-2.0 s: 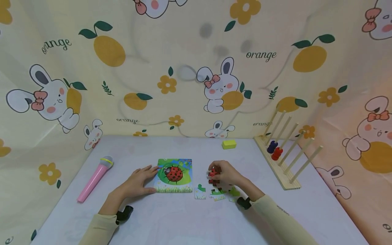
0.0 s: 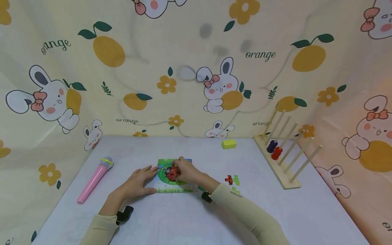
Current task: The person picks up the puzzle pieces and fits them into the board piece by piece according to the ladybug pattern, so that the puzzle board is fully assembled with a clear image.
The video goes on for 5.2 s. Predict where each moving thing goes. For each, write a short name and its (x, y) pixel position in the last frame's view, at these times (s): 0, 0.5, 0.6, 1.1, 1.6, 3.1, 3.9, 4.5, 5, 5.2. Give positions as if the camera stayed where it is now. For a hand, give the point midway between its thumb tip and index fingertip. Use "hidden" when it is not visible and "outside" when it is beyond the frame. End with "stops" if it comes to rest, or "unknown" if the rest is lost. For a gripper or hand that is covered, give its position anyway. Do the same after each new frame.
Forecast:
right hand: (176, 173) (177, 175) (177, 175) (176, 174) (176, 176) (175, 187) (231, 177) (236, 177) stops

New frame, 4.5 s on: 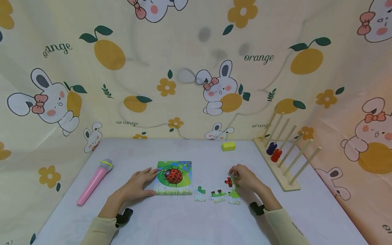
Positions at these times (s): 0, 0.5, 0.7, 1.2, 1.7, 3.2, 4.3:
red and green puzzle piece: (231, 181) (231, 182) (231, 181) (232, 180) (228, 177) (183, 172) (183, 174)
right hand: (235, 179) (236, 181) (236, 181) (236, 181) (229, 175) (183, 175) (183, 175)

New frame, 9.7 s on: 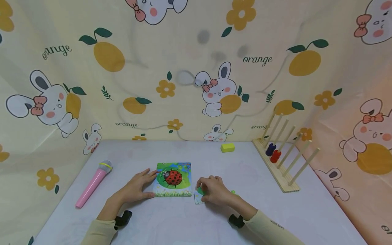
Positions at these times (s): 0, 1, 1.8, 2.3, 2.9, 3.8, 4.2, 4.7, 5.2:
green and white corner puzzle piece: (199, 196) (186, 184) (162, 184) (160, 186) (161, 186) (161, 188) stops
right hand: (203, 194) (190, 185) (167, 180) (165, 181) (165, 181) (167, 183) stops

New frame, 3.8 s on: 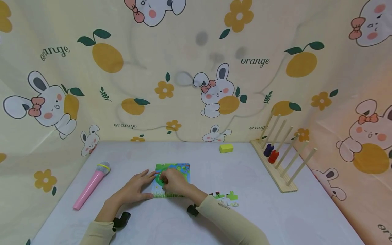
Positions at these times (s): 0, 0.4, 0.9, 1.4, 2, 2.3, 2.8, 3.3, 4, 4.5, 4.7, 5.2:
puzzle piece with ladybug legs: (219, 197) (219, 197) (219, 197) (219, 197) (219, 197) (219, 197) (219, 197) (217, 197) (215, 198) (215, 198) (215, 198) (199, 193)
right hand: (165, 184) (165, 184) (165, 185) (167, 186) (164, 199) unknown

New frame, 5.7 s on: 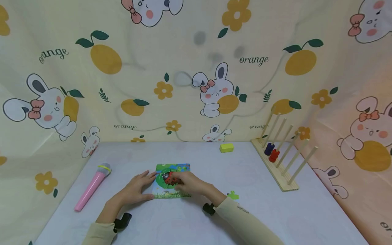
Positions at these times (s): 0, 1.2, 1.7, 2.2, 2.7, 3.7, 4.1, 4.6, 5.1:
right hand: (176, 186) (174, 186) (173, 186) (173, 188) (173, 190) (174, 205) (175, 205) (216, 198) (235, 197)

